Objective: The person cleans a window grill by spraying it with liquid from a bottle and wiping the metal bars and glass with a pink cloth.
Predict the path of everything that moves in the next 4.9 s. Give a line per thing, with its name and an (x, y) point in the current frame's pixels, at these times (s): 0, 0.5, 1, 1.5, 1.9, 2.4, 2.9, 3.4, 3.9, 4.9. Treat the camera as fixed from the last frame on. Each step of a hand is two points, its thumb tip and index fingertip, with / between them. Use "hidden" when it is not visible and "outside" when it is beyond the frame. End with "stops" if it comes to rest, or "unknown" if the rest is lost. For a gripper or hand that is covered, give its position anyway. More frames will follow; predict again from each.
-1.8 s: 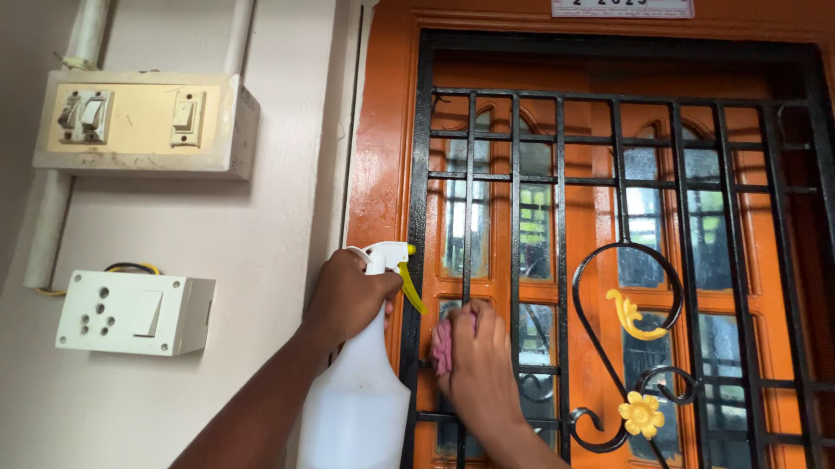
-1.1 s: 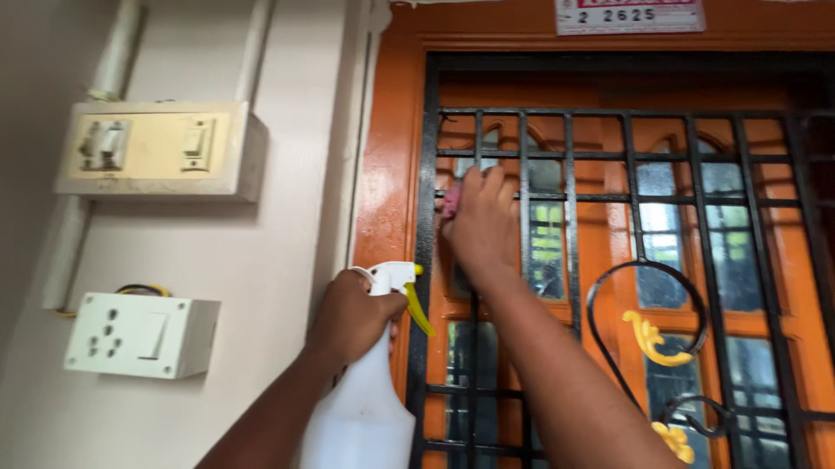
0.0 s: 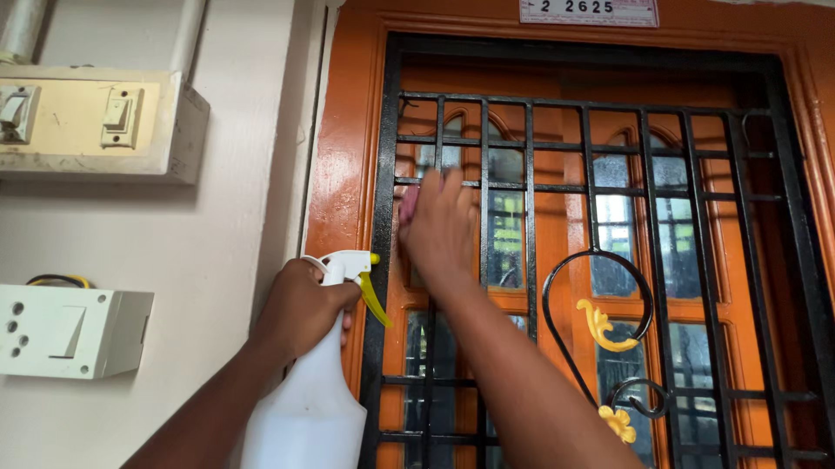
pink cloth: (411, 203) (402, 313) (410, 223) (407, 286) (408, 273) (408, 273) (406, 300) (516, 197) (509, 369) (516, 185)
right hand: (410, 218)/(428, 188) (405, 313)/(424, 281) (409, 230)/(428, 209) (407, 284)/(426, 260) (407, 276)/(425, 253) (406, 271)/(424, 252) (402, 293)/(421, 271) (502, 200)/(532, 178) (497, 368)/(514, 332) (506, 193)/(534, 169)

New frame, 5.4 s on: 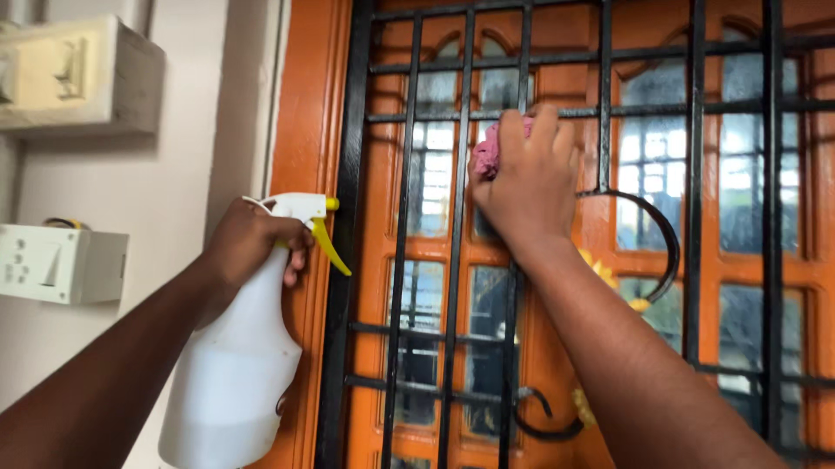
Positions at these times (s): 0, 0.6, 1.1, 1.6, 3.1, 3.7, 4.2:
pink cloth: (489, 151) (479, 199) (486, 89) (487, 148) (443, 111) (420, 327) (427, 209)
left hand: (299, 238)/(299, 253) (297, 233)/(281, 239) (298, 235)/(284, 251) (295, 231)/(292, 247) (289, 230)/(290, 253) stops
right hand: (487, 164)/(509, 126) (472, 203)/(491, 166) (469, 81)/(507, 60) (489, 151)/(507, 125) (444, 113)/(464, 88) (424, 327)/(429, 285) (433, 205)/(440, 173)

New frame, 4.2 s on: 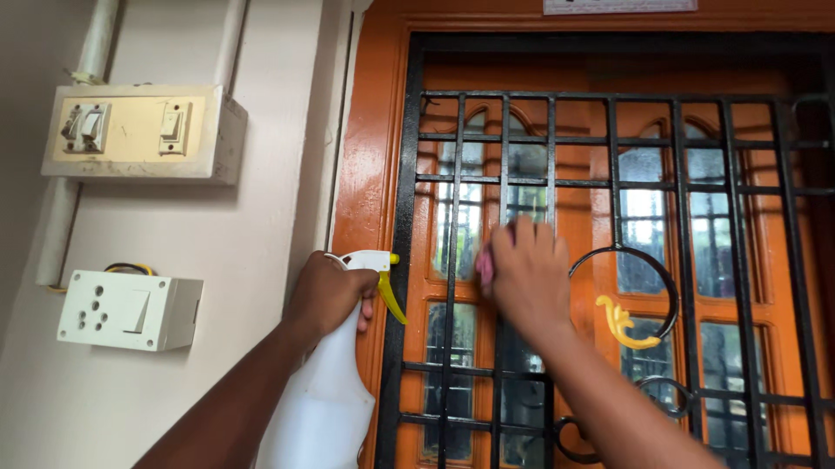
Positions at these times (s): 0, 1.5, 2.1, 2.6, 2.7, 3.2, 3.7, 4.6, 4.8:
white spray bottle with yellow trigger: (329, 378) (328, 378) (328, 376) (325, 379) (325, 377) (322, 382) (323, 378) (325, 398) (324, 399)
pink cloth: (485, 263) (469, 315) (483, 178) (487, 243) (489, 255) (490, 325) (492, 326) stops
left hand: (371, 282)/(368, 301) (370, 282)/(366, 301) (369, 284)/(368, 303) (369, 284)/(368, 302) (368, 284)/(365, 301) (367, 282)/(361, 294) (368, 281)/(363, 302) (369, 295)/(367, 315) (367, 296)/(366, 317)
right hand: (489, 259)/(500, 234) (472, 313)/(476, 265) (476, 189)/(497, 147) (475, 248)/(498, 206) (475, 262)/(502, 219) (474, 328)/(505, 294) (478, 320)/(507, 296) stops

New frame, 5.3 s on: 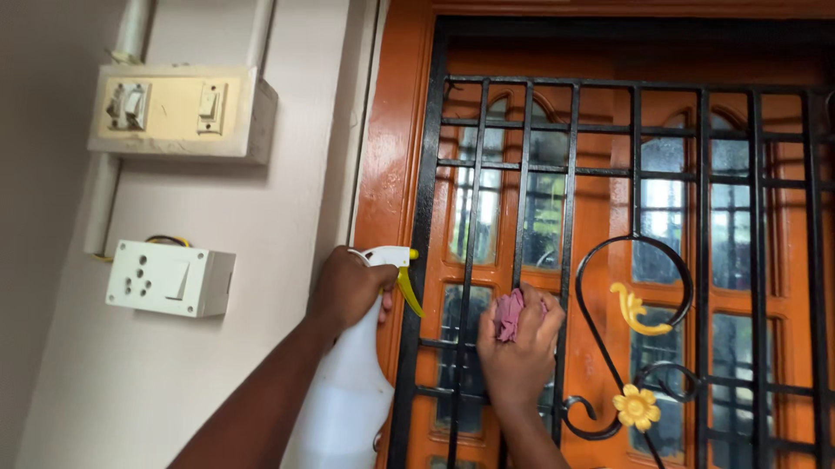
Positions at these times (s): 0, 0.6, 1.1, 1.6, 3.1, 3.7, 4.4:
white spray bottle with yellow trigger: (350, 370) (346, 369) (349, 367) (348, 367) (349, 363) (347, 370) (332, 328)
pink cloth: (511, 314) (508, 316) (491, 321) (466, 243) (459, 185) (454, 286) (419, 306)
left hand: (391, 276)/(387, 291) (388, 281)/(383, 297) (388, 277)/(385, 294) (391, 276)/(385, 296) (391, 276)/(387, 291) (388, 278)/(390, 288) (387, 226)/(346, 206)
right hand: (494, 306)/(526, 285) (492, 307)/(524, 285) (472, 309)/(517, 287) (448, 236)/(486, 229) (448, 183)/(481, 173) (446, 292)/(472, 265) (399, 324)/(425, 280)

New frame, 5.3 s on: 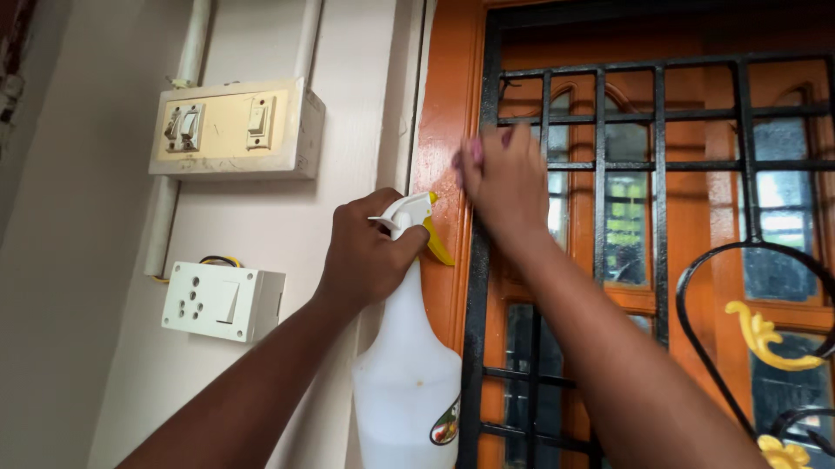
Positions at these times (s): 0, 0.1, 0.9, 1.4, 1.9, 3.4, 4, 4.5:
white spray bottle with yellow trigger: (406, 341) (407, 340) (403, 344) (404, 345) (404, 348) (404, 354) (430, 370) (419, 371)
pink cloth: (472, 155) (475, 194) (478, 239) (475, 172) (468, 361) (522, 321) (523, 164) (533, 173)
left hand: (417, 231)/(412, 231) (419, 232)/(415, 230) (412, 234)/(412, 226) (414, 236)/(412, 231) (417, 239)/(411, 232) (430, 246)/(423, 231) (470, 266)/(448, 243) (461, 274)/(446, 259)
right hand: (464, 142)/(485, 133) (464, 193)/(479, 176) (464, 238)/(490, 222) (467, 171)/(485, 159) (459, 378)/(462, 336) (506, 318)/(536, 284) (518, 177)/(549, 123) (520, 180)/(555, 142)

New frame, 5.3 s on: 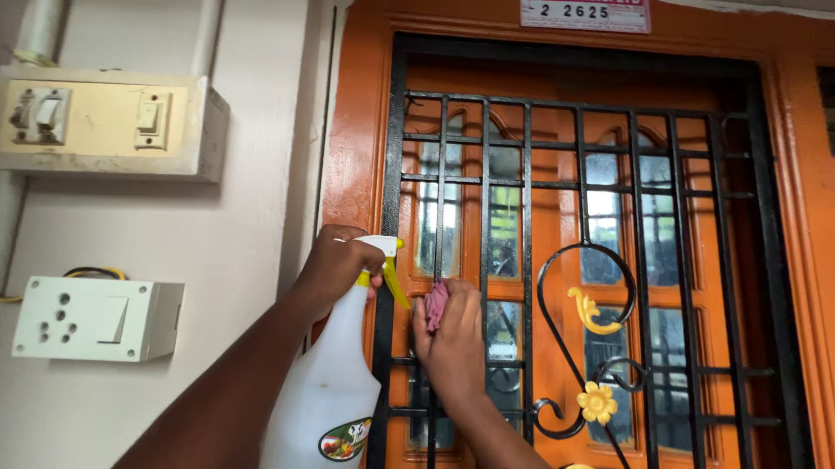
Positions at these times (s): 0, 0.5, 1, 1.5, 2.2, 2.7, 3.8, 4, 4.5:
pink cloth: (436, 305) (429, 203) (439, 251) (466, 348) (475, 175) (476, 263) (522, 168) (519, 188) (514, 272)
left hand: (378, 263)/(383, 260) (396, 230)/(388, 258) (391, 228)/(385, 257) (389, 233)/(385, 262) stops
right hand: (419, 303)/(448, 278) (422, 216)/(435, 192) (423, 248)/(443, 233) (461, 343)/(479, 316) (460, 183)/(501, 144) (469, 285)/(497, 244) (511, 165)/(540, 158) (518, 192)/(540, 182) (504, 279)/(522, 254)

